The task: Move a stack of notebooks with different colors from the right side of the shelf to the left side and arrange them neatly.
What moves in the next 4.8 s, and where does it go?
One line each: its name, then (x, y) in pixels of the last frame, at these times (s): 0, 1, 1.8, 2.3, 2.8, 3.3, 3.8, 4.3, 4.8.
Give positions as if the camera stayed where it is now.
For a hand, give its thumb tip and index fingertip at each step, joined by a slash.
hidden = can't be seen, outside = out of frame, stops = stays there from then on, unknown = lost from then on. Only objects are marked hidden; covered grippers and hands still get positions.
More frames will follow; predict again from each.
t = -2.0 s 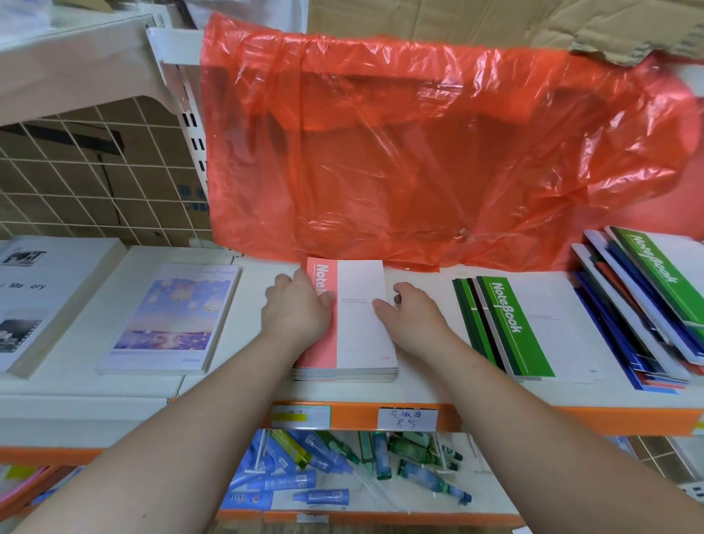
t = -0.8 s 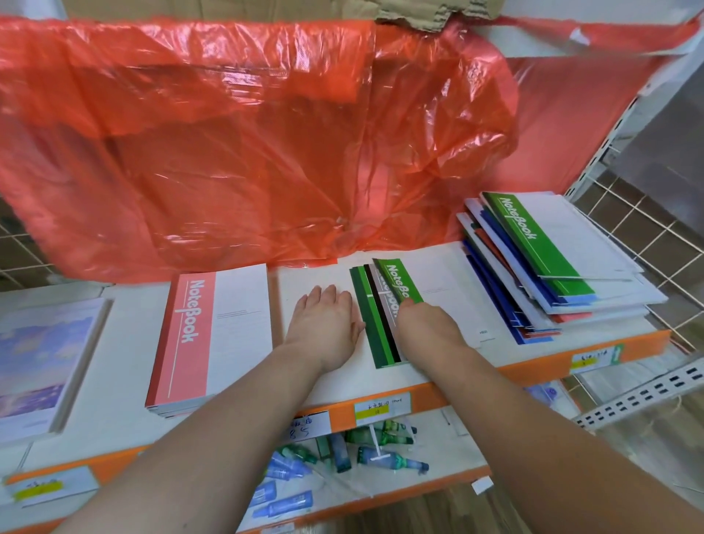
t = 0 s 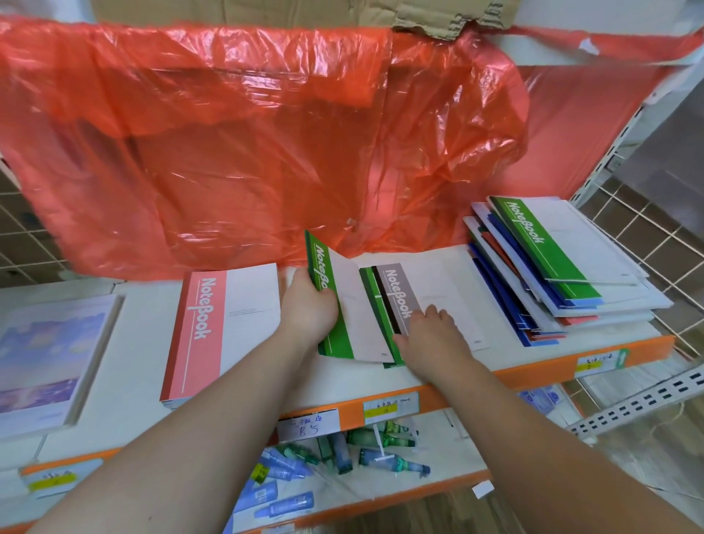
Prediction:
stack of green and gray notebooks: (391, 306) (377, 308) (381, 313) (371, 310) (344, 314) (349, 311) (390, 266) (395, 278) (361, 258)
left hand: (328, 288)/(331, 276) (304, 288)/(305, 276) (321, 303)/(325, 290) (315, 301)/(320, 285) (306, 305)/(312, 288) (337, 299)/(332, 290) (357, 286)/(359, 259) (363, 285)/(359, 267) (327, 267)/(324, 255)
right hand: (399, 332)/(419, 317) (380, 331)/(398, 326) (416, 328)/(410, 325) (380, 316)/(378, 312) (412, 323)/(407, 320) (365, 321)/(349, 310) (419, 280)/(417, 270) (417, 286)/(419, 278) (391, 270)/(388, 259)

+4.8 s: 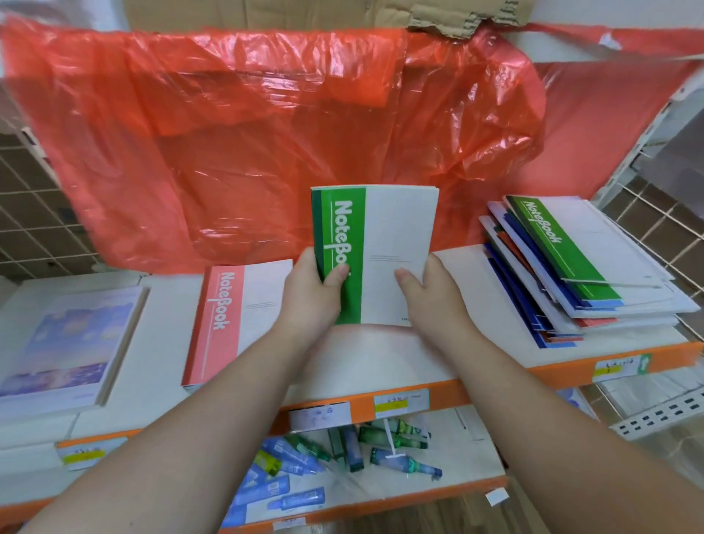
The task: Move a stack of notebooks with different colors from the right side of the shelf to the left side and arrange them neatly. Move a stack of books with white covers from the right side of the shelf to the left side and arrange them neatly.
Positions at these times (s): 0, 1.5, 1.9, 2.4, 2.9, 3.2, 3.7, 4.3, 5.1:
stack of green and gray notebooks: (373, 254) (242, 318) stops
green and white notebook: (580, 238) (580, 238) (580, 238) (580, 238) (580, 238) (580, 238) (580, 238) (538, 240) (471, 266)
left hand: (340, 263)/(337, 251) (223, 305)/(199, 312) (221, 307)/(200, 317) (220, 306)/(199, 317) (304, 302)/(289, 269) (376, 305)/(360, 274) (493, 294)/(464, 264) (504, 239)/(495, 263) (458, 270)/(471, 252)
right hand: (403, 267)/(400, 256) (270, 303)/(292, 296) (269, 305)/(293, 303) (269, 305)/(293, 304) (327, 304)/(341, 274) (398, 305)/(410, 275) (522, 271)/(530, 242) (545, 263)/(539, 261) (554, 274)/(563, 255)

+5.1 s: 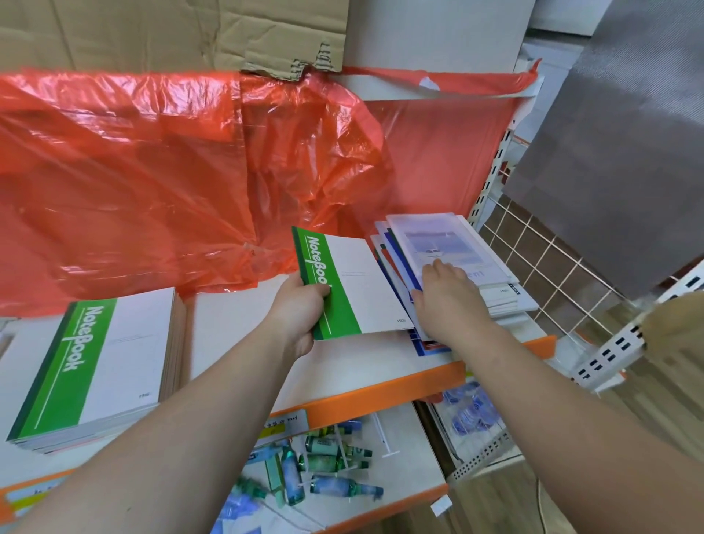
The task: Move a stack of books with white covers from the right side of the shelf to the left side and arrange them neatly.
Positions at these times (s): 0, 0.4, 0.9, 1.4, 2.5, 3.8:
green and white notebook: (352, 284) (339, 275) (226, 274) (113, 296) (128, 351) (112, 344)
left hand: (325, 290)/(334, 271) (316, 289)/(324, 268) (178, 303)/(170, 289) (33, 336)/(27, 329) (63, 362)/(50, 355) (87, 330)/(84, 324)
right hand: (416, 286)/(427, 268) (365, 280)/(373, 271) (260, 288)/(264, 289) (139, 314)/(139, 314) (152, 341)/(171, 337) (183, 326)/(201, 307)

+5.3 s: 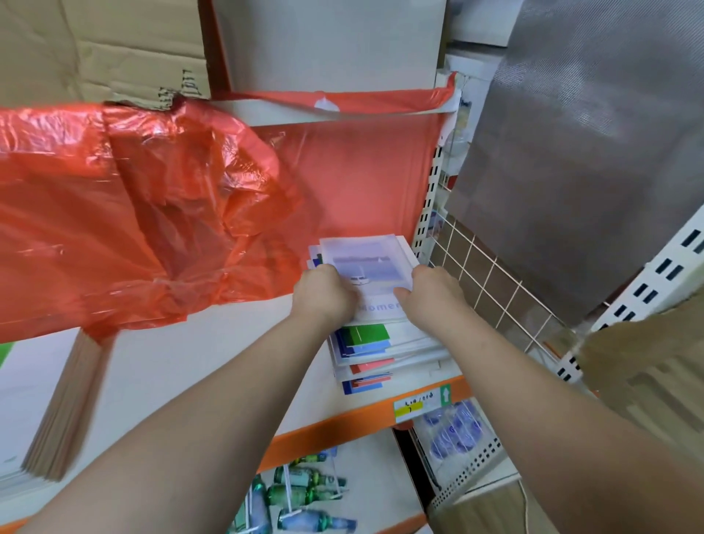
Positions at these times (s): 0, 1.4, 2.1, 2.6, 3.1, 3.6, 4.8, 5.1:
white Moment books: (371, 275) outside outside outside outside outside outside outside
left hand: (342, 289)/(339, 300) outside outside outside outside outside outside outside
right hand: (399, 284)/(418, 282) (72, 370)/(73, 383) outside outside outside outside outside outside

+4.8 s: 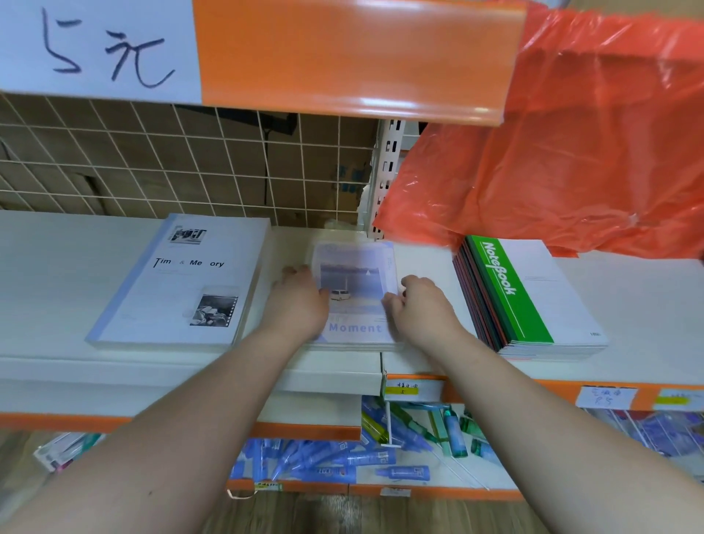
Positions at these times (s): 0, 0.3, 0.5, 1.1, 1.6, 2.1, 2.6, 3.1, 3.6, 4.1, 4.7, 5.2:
white Moment books: (354, 293) (335, 279) stops
left hand: (324, 284)/(309, 282) (410, 279)/(390, 249) (459, 284)/(435, 253) outside/(682, 308) outside outside outside outside outside outside outside outside
right hand: (389, 293)/(404, 299) (421, 284)/(431, 254) (479, 288)/(488, 258) outside outside outside outside outside outside outside outside outside

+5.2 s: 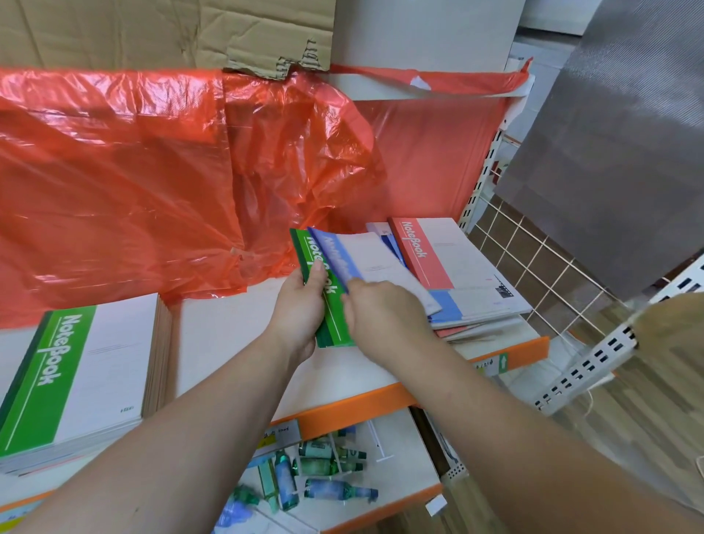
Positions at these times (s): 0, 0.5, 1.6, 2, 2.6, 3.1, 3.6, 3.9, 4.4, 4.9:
blue and white notebook: (372, 270) (347, 289) (325, 288) (290, 272) (243, 275) hidden hidden hidden hidden hidden
pink and white notebook: (451, 255) (446, 254) (379, 271) (336, 282) (309, 286) (310, 298) (310, 297) (309, 296) (204, 343) (23, 378)
left hand: (321, 263)/(335, 265) (312, 284)/(323, 271) (312, 284)/(324, 271) (309, 284)/(309, 273) (285, 296)/(273, 272) (287, 308)/(279, 293) (283, 311)/(278, 297) (284, 308)/(278, 295) (180, 324)/(163, 330) (41, 362)/(37, 368)
right hand: (351, 292)/(353, 288) (403, 287)/(417, 279) (367, 337)/(367, 326) (324, 310)/(326, 305) (330, 291)/(336, 277) (335, 310)/(339, 300) (335, 312)/(337, 303) (336, 307)/(337, 300) (252, 325)/(244, 316) (119, 348)/(120, 341)

